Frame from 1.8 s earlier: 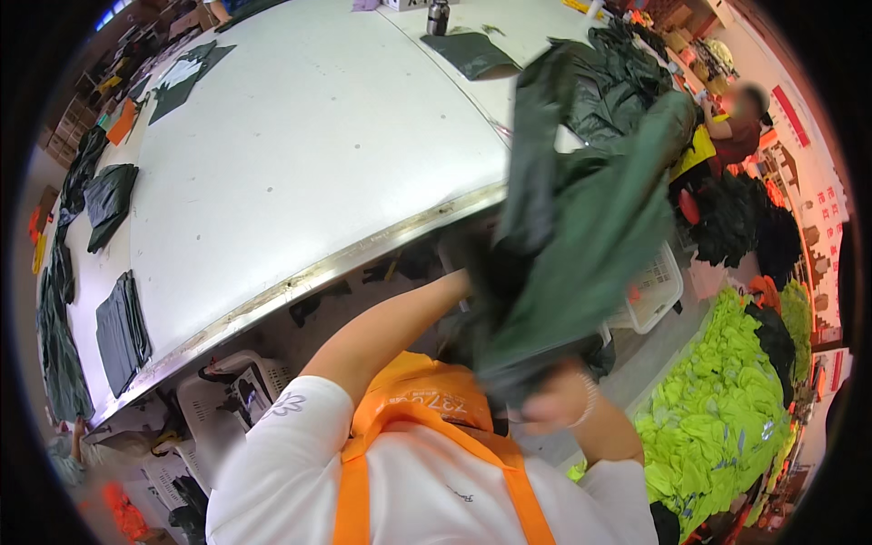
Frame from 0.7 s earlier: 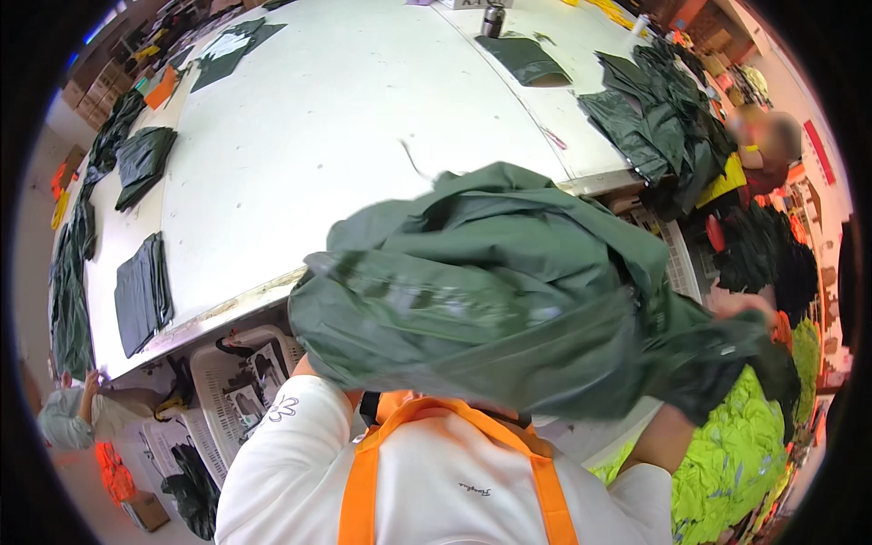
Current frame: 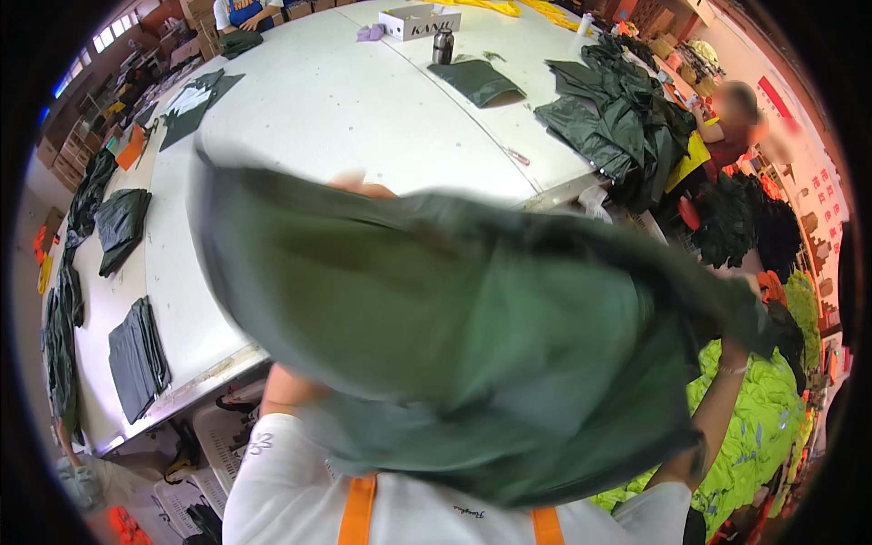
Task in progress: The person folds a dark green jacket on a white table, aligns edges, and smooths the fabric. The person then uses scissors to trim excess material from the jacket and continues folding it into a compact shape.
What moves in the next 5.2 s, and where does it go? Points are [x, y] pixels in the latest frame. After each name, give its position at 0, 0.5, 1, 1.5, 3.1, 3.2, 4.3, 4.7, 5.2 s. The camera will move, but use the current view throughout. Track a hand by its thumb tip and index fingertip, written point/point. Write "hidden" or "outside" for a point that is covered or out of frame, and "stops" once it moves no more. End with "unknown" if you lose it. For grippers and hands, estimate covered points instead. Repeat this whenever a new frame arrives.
dark green jacket: [477, 334] [537, 359] [210, 389] [297, 222] [278, 243] [272, 238] [281, 224] [295, 224] [297, 245]
left hand: [379, 222]/[373, 207] [381, 430]/[383, 416] [78, 462]/[72, 457] [189, 197]/[181, 205] [275, 257]/[289, 247] [286, 256]/[299, 249] [274, 237]/[284, 224] [248, 243]/[242, 230] [307, 246]/[302, 238]
right hand: [717, 294]/[716, 283] [756, 267]/[767, 252] [581, 174]/[584, 163] [357, 118]/[378, 123] [338, 171]/[336, 149] [315, 179]/[311, 162] [318, 230]/[315, 237] [390, 183]/[389, 182] [368, 164]/[378, 165]

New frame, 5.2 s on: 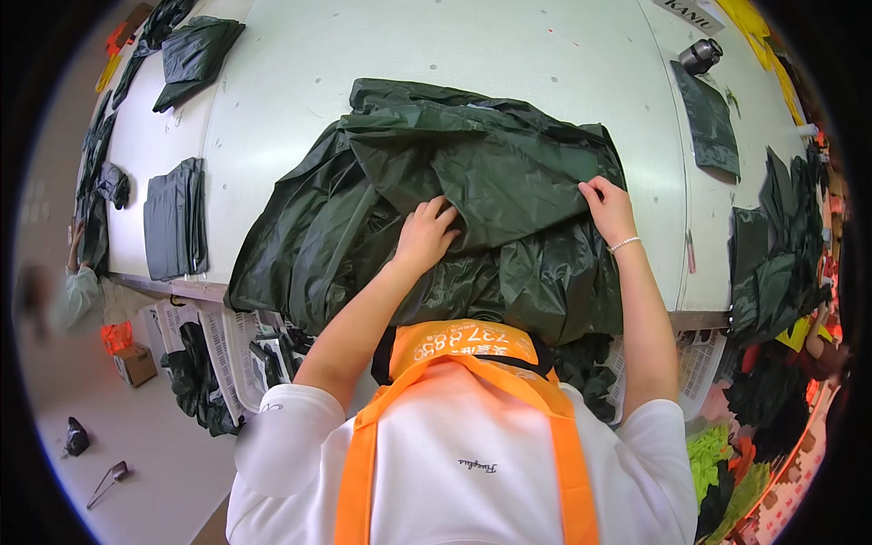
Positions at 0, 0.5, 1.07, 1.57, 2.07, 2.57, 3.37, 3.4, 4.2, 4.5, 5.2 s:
dark green jacket: [443, 218] [433, 213] [480, 212] [511, 212] [523, 200] [526, 195] [441, 207] [438, 210] [442, 205] [442, 210] [443, 214]
small pink thread scissors: [689, 252] [689, 252] [689, 252] [686, 250] [613, 157] [616, 153] [677, 232] stops
left hand: [454, 227]/[453, 213] [457, 261]/[458, 247] [377, 138]/[359, 136] [586, 154]/[576, 140] [588, 150]/[579, 147] [587, 148]/[581, 146] [365, 162]/[366, 163] [367, 161]/[367, 161] [477, 207]/[486, 184] [472, 190]/[470, 182] [461, 209]/[459, 193]
right hand: [582, 183]/[589, 190] [587, 153]/[596, 144] [468, 268]/[462, 251] [682, 257]/[688, 247] [601, 162]/[608, 156] [609, 156]/[613, 154] [554, 212]/[573, 221] [556, 209]/[575, 218] [483, 280]/[476, 240] [473, 215]/[485, 220] [475, 201]/[481, 194]

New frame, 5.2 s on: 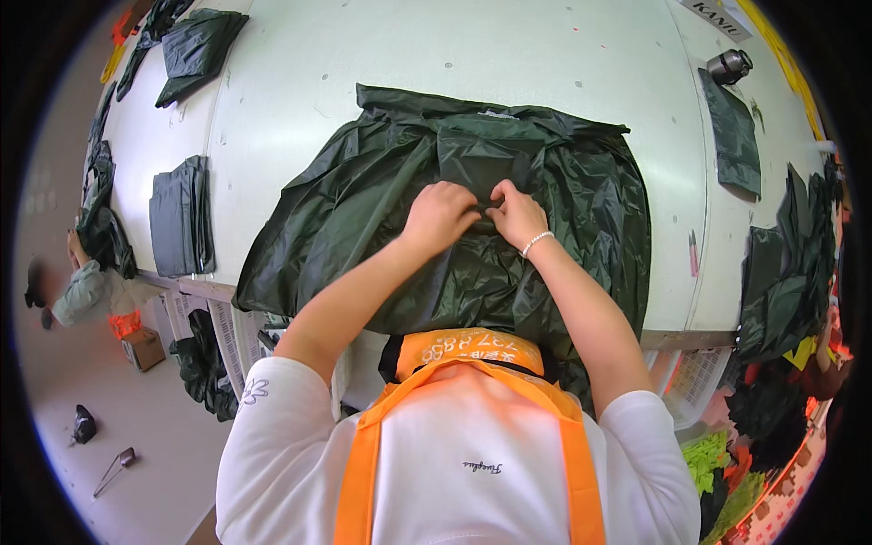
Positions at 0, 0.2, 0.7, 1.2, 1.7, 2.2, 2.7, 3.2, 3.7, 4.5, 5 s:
dark green jacket: [456, 225] [457, 224] [457, 222] [459, 222] [464, 225] [463, 224] [466, 221] [475, 209] [464, 206] [473, 211] [496, 205]
left hand: [475, 221]/[473, 203] [473, 230]/[479, 216] [474, 218]/[479, 199] [476, 194]/[481, 181] [476, 176]/[477, 162] [481, 168]/[483, 152] [456, 117]/[461, 104] [441, 95]/[443, 91] [421, 85]/[425, 82] [544, 140]/[540, 112] [574, 133]/[559, 125]
right hand: [490, 211]/[497, 204] [490, 216]/[496, 209] [490, 196]/[494, 198] [491, 177]/[492, 176] [489, 165]/[488, 165] [492, 154]/[495, 147] [492, 159]/[495, 140] [494, 123]/[504, 126] [497, 105]/[505, 109] [564, 126]/[559, 110] [579, 125]/[583, 116]

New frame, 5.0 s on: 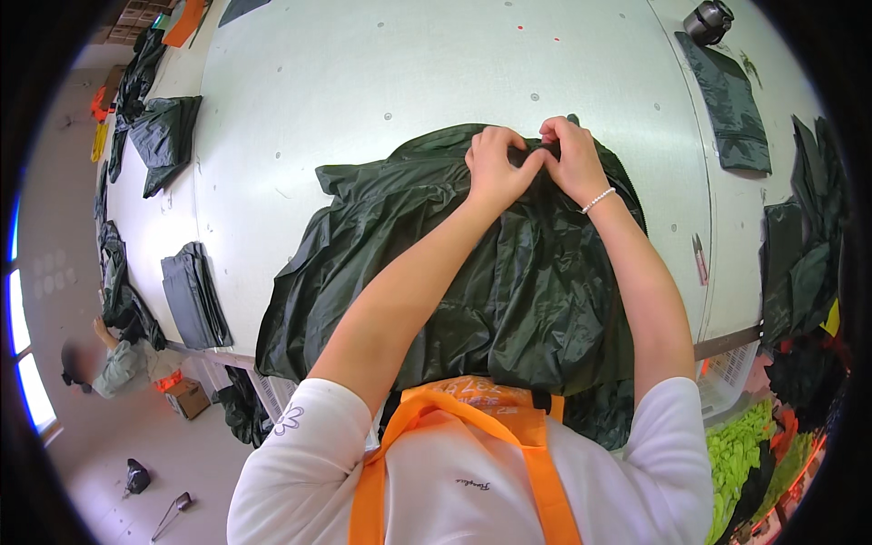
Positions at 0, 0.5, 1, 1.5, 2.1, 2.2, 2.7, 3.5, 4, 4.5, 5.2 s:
dark green jacket: [466, 262] [455, 264] [456, 267] [459, 275] [431, 312] [428, 316] [411, 349] [401, 360] stops
small pink thread scissors: [699, 259] [699, 259] [699, 259] [693, 259] [686, 258] [684, 260] [381, 289] [326, 310] [320, 330] [328, 352] [332, 350]
left hand: [538, 161]/[521, 154] [529, 149]/[520, 151] [467, 149]/[454, 154] [341, 218]/[319, 218] [332, 251]/[339, 238] [336, 258]/[341, 243] [350, 290]/[358, 270] [350, 293]/[348, 273] [348, 290]/[354, 287] [343, 289]/[348, 291] [347, 290]/[348, 294]
right hand: [543, 149]/[545, 138] [538, 153]/[542, 145] [559, 146]/[563, 142] [680, 217]/[695, 200] [689, 256]/[695, 259] [689, 259]/[692, 262] [407, 262]/[413, 237] [363, 276]/[370, 278] [367, 286]/[381, 269] [375, 309]/[382, 293] [375, 307]/[386, 291]

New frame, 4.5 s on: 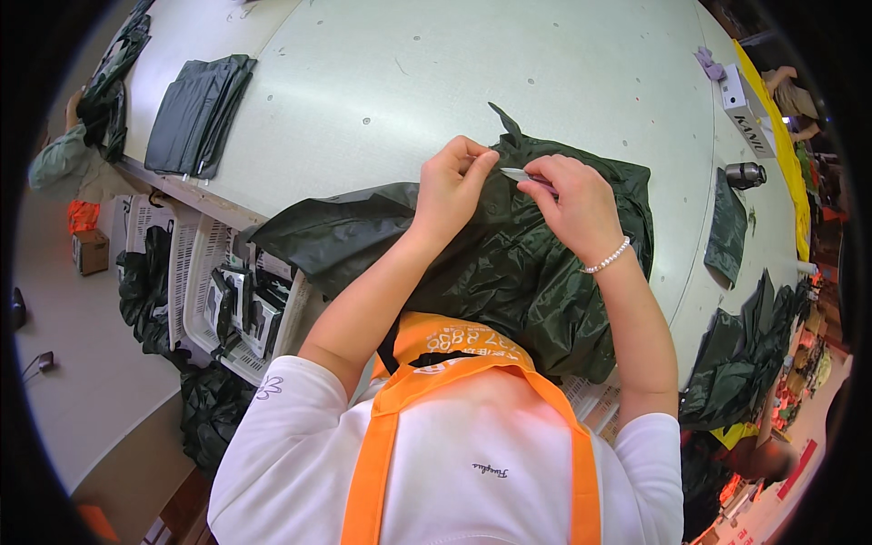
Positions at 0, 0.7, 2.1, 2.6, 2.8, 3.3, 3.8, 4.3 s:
small pink thread scissors: [525, 177] [523, 179] [543, 165] [556, 183] [551, 181] [575, 180] [556, 182] [570, 187]
left hand: [492, 156]/[486, 162] [493, 159]/[485, 164] [512, 178]/[510, 165] [519, 172]/[515, 165] [519, 174]/[517, 168] [507, 163]/[515, 162] [500, 157]/[512, 155] [503, 160]/[511, 155]
right hand: [526, 184]/[536, 178] [524, 184]/[535, 180] [532, 167]/[535, 162] [549, 180]/[559, 174] [544, 181]/[558, 173] [550, 173]/[563, 164] [523, 173]/[540, 164] [526, 173]/[546, 163]

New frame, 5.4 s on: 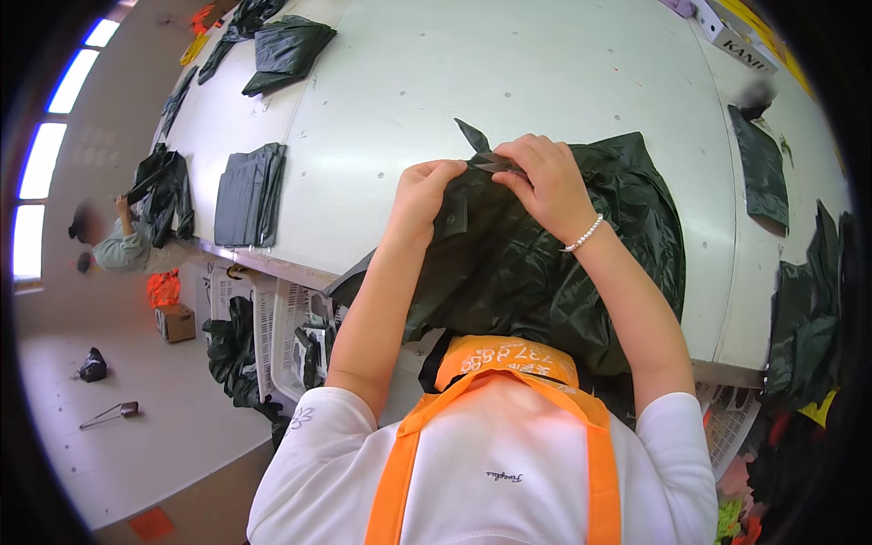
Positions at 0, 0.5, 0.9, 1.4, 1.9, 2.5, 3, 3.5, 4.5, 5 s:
dark green jacket: [518, 259] [526, 264] [560, 234] [575, 231] [580, 228] [578, 217] stops
small pink thread scissors: [493, 163] [493, 167] [672, 182] [660, 179] [662, 183] [637, 174] [634, 177] [637, 175] [633, 174] [615, 165]
left hand: [458, 163]/[467, 170] [460, 165]/[467, 170] [467, 144]/[452, 122] [642, 212]/[643, 200] [612, 170]/[613, 165] [613, 156]/[610, 152] [607, 165]/[604, 160] [600, 150]/[596, 151] stops
right hand: [499, 177]/[504, 157] [502, 173]/[504, 160] [656, 180]/[664, 176] [652, 184]/[655, 188] [655, 185]/[660, 192] [631, 175]/[640, 171] [627, 176]/[633, 174] [632, 170]/[634, 174] [628, 173]/[633, 172] [615, 170]/[623, 169]

